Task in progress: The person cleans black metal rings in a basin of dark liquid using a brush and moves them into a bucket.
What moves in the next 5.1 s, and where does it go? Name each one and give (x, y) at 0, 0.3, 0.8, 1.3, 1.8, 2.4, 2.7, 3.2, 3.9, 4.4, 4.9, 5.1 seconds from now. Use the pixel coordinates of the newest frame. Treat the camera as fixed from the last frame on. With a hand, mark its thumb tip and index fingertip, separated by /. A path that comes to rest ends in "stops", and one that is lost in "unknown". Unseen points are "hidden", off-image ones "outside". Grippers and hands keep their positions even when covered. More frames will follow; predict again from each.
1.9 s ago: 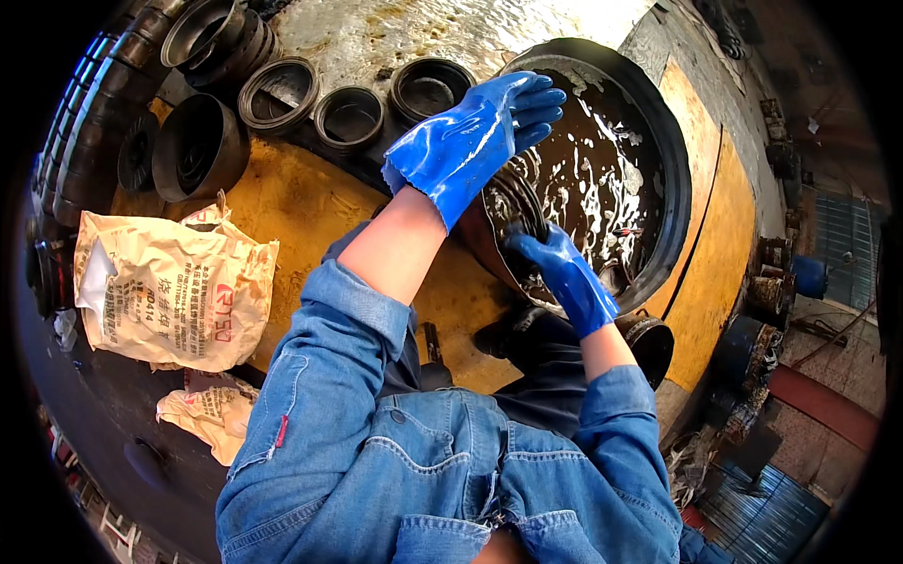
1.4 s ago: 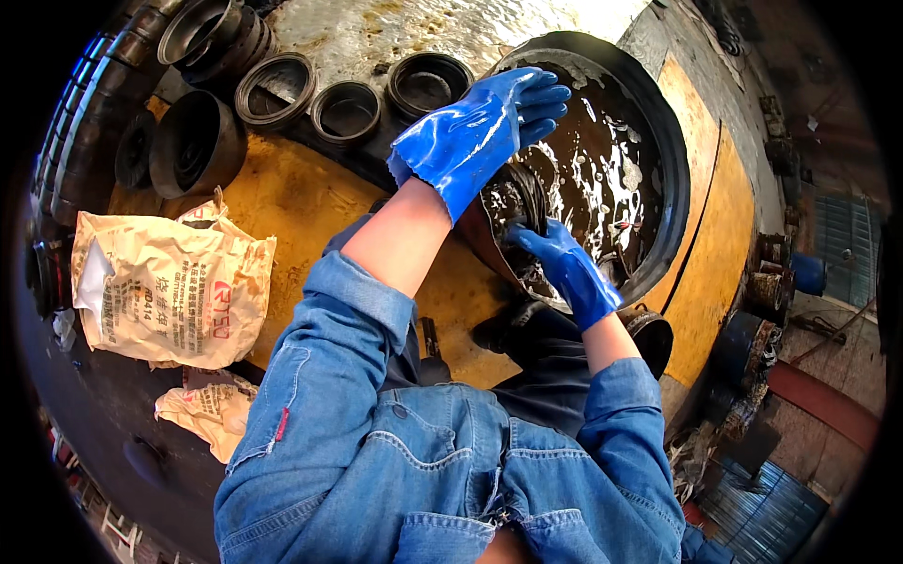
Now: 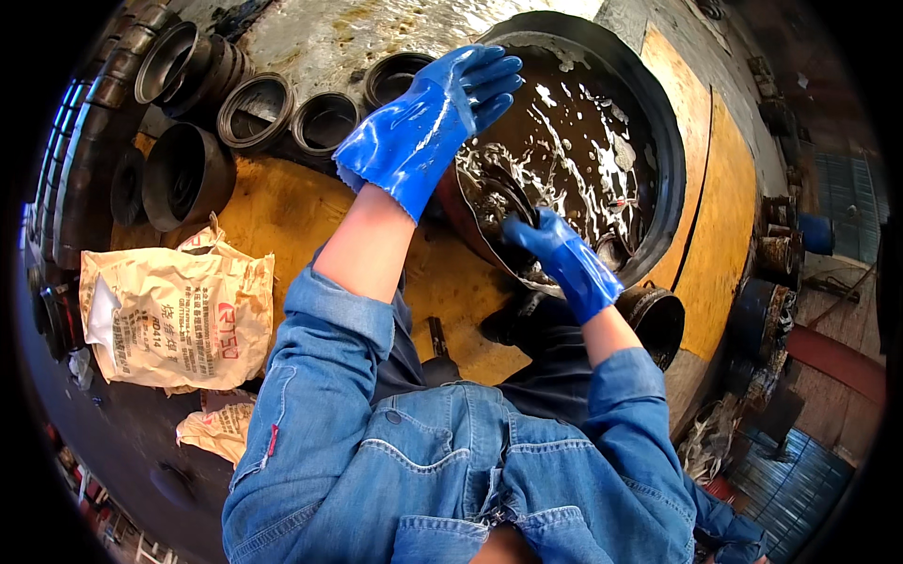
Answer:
bunch of black metal rings: (508, 204) (503, 220) (500, 196) (501, 201) (516, 200) (525, 203) (512, 201) (518, 193) (519, 194) (525, 180) (492, 179) (509, 167)
brush with red-tipped black handle: (622, 207) (622, 207) (622, 207) (622, 207) (622, 207) (622, 207) (622, 207) (601, 183) (607, 189) (598, 201) (555, 192) (556, 220)
left hand: (477, 48)/(504, 53) (475, 53)/(506, 56) (469, 52)/(502, 57) (478, 58)/(509, 66) (524, 109)/(518, 107) (522, 188)/(538, 185) (531, 176)/(537, 182) (527, 176)/(533, 183) (533, 199)/(542, 187) (525, 150)/(529, 157) (509, 121)/(518, 149) (508, 123)/(518, 149)
right hand: (509, 222)/(512, 225) (496, 192)/(504, 206) (499, 184)/(499, 185) (491, 178)/(490, 188) (528, 190)/(503, 180) (554, 213)/(555, 213) (621, 192)/(618, 205) (587, 182)/(589, 187) (594, 180)/(578, 173) (585, 190)/(579, 202) (543, 177)/(536, 179) (536, 209)/(528, 207)

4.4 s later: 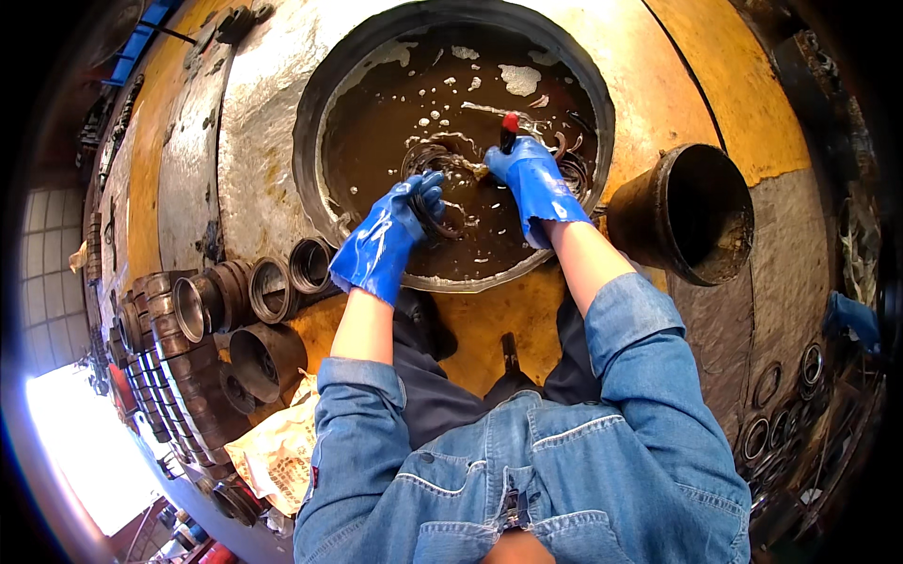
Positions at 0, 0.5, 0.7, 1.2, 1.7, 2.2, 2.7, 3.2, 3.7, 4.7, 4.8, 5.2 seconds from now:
bunch of black metal rings: (437, 195) (419, 216) (423, 195) (444, 199) (436, 206) (431, 200) (429, 201) (450, 174) (418, 208) (446, 209) (451, 195) (432, 206)
brush with red-tipped black handle: (505, 148) (432, 198) (454, 219) (507, 191) (509, 142) (487, 147) (467, 149) (519, 129) (452, 161) (500, 153) (509, 138) (511, 131)
left hand: (409, 177)/(423, 175) (383, 169)/(417, 174) (384, 170)/(417, 174) (443, 196)/(449, 197) (422, 196)/(435, 190) (424, 215)/(429, 193) (428, 216)/(433, 193) (461, 189)/(463, 184) (427, 217)/(433, 197) (450, 203)/(455, 209) (457, 196)/(462, 198) (429, 199)/(440, 191)
right hand: (488, 151)/(504, 160) (418, 195)/(422, 199) (435, 225)/(437, 225) (493, 194)/(507, 193) (504, 136)/(497, 145) (475, 146)/(477, 167) (456, 148)/(464, 162) (512, 126)/(523, 139) (433, 162)/(433, 172) (482, 153)/(497, 158) (494, 137)/(507, 148) (497, 129)/(497, 141)

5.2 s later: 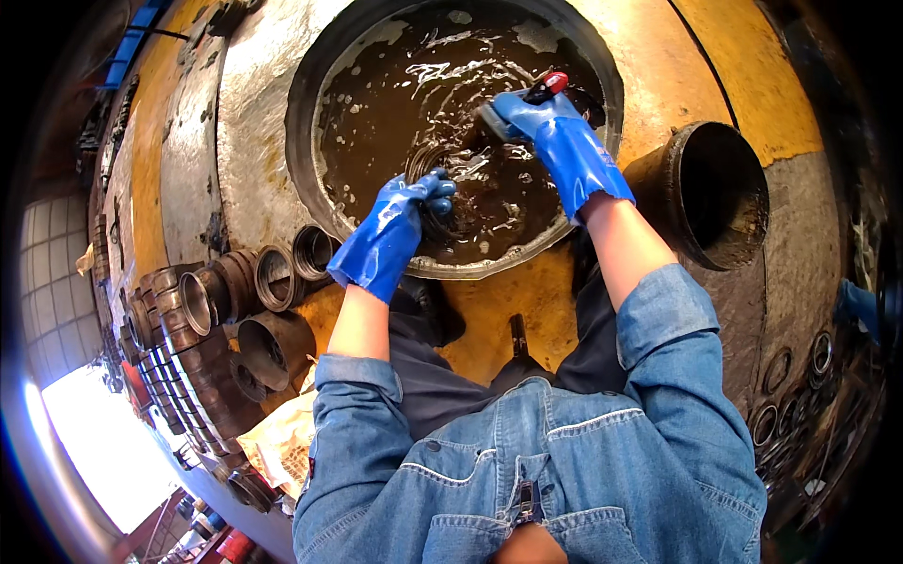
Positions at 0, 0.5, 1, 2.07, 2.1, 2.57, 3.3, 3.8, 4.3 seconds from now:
brush with red-tipped black handle: (515, 107) (476, 126) (480, 129) (475, 134) (475, 133) (478, 132) (500, 112) (480, 120) (495, 126)
left hand: (431, 179)/(443, 170) (428, 196)/(431, 172) (433, 192)/(436, 179) (431, 197)/(435, 179) (430, 197)/(434, 179) (432, 193)/(438, 181) (430, 181)/(439, 169) (434, 196)/(436, 176) (447, 192)/(450, 185)
right hand: (500, 104)/(501, 117) (460, 126)/(466, 140) (468, 133)/(481, 143) (460, 129)/(474, 139) (464, 126)/(478, 138) (463, 134)/(474, 142) (479, 116)/(489, 127) (452, 128)/(457, 141) (479, 129)/(492, 136)

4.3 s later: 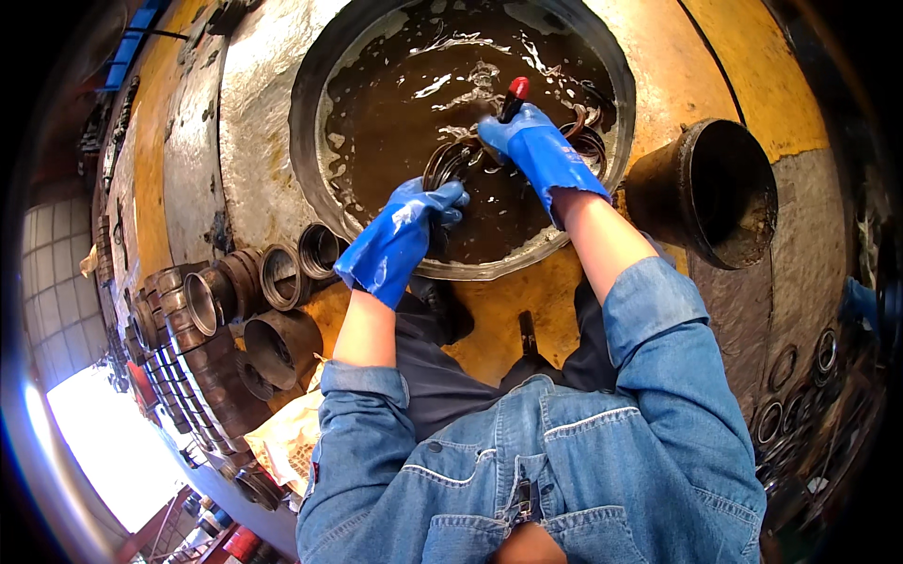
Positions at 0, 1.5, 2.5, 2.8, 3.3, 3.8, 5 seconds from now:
bunch of black metal rings: (450, 176) (442, 174) (436, 191) (441, 173) (450, 174) (468, 139) (450, 177)
brush with red-tipped black handle: (505, 121) (483, 121) (460, 138) (488, 113) (501, 118) (551, 93) (500, 119)
left hand: (456, 188)/(459, 181) (442, 186)/(444, 167) (446, 186)/(451, 169) (443, 190)/(449, 170) (451, 186)/(455, 175) (480, 175)/(479, 161) (451, 184)/(456, 171)
right hand: (489, 124)/(501, 131) (468, 131)/(476, 138) (450, 141)/(455, 151) (462, 122)/(468, 136) (487, 126)/(498, 136) (534, 89)/(538, 101) (488, 127)/(500, 137)

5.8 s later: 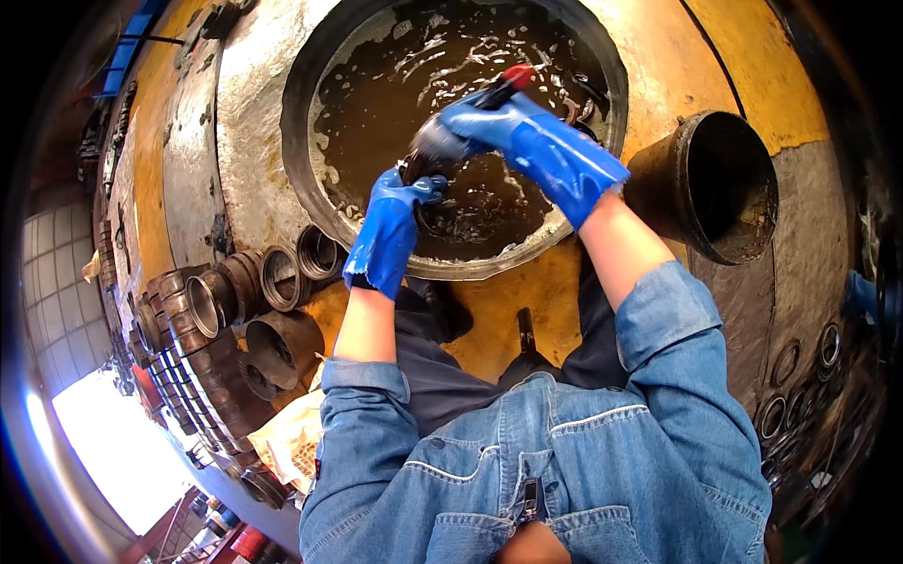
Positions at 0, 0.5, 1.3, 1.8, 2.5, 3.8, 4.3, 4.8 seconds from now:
bunch of black metal rings: (429, 183) (421, 187) (465, 136) (430, 185) (447, 180) (422, 191) (453, 174) (455, 159)
brush with red-tipped black handle: (470, 114) (457, 119) (539, 87) (452, 133) (501, 118) (448, 141) (498, 104) (499, 131)
left hand: (434, 178)/(439, 163) (430, 189)/(435, 169) (468, 176)/(473, 163) (436, 187)/(442, 171) (444, 182)/(452, 175) (433, 193)/(439, 175) (461, 199)/(457, 188) (450, 166)/(441, 138)
right hand: (442, 129)/(447, 136) (441, 129)/(452, 141) (531, 85)/(538, 96) (446, 141)/(455, 148) (487, 118)/(501, 122) (435, 140)/(442, 153) (487, 107)/(494, 119) (479, 151)/(497, 163)

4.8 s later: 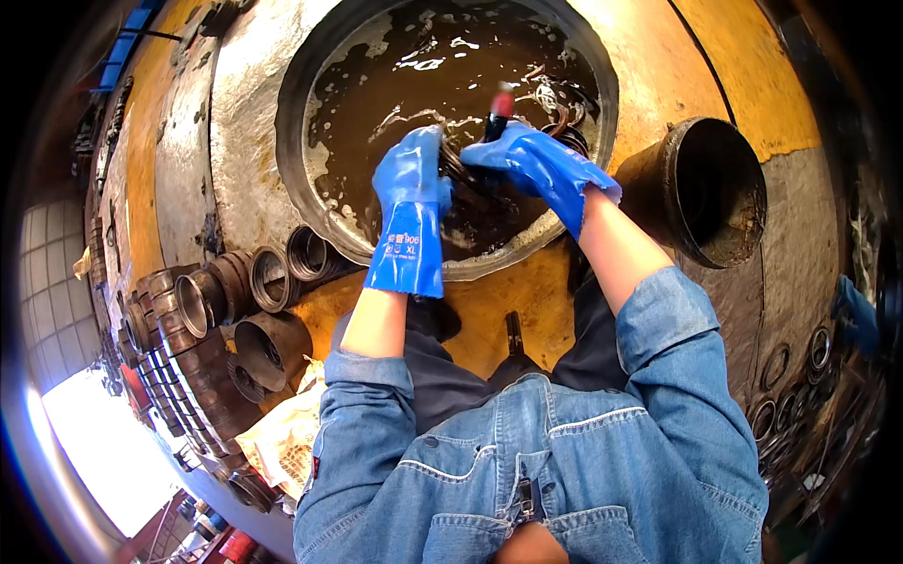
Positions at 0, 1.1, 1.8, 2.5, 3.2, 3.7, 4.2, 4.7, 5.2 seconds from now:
bunch of black metal rings: (449, 162) (441, 214) (471, 146) (431, 187) (457, 194) (444, 192) (438, 193) (442, 195) (468, 148)
brush with red-tipped black handle: (492, 135) (463, 141) (539, 98) (476, 115) (528, 107) (508, 103) (492, 111) (494, 127) (537, 97)
left hand: (444, 169)/(436, 141) (439, 198)/(448, 180) (467, 167)/(475, 158) (432, 186)/(438, 168) (463, 174)/(472, 176) (438, 181)/(444, 166) (435, 200)/(443, 176) (445, 193)/(449, 185) (468, 177)/(472, 165)
right hand: (473, 154)/(490, 166) (452, 145)/(468, 155) (526, 93)/(539, 112) (445, 133)/(456, 141) (508, 106)/(524, 117) (480, 109)/(488, 125) (457, 122)/(463, 138) (480, 129)/(494, 135) (529, 96)/(541, 109)

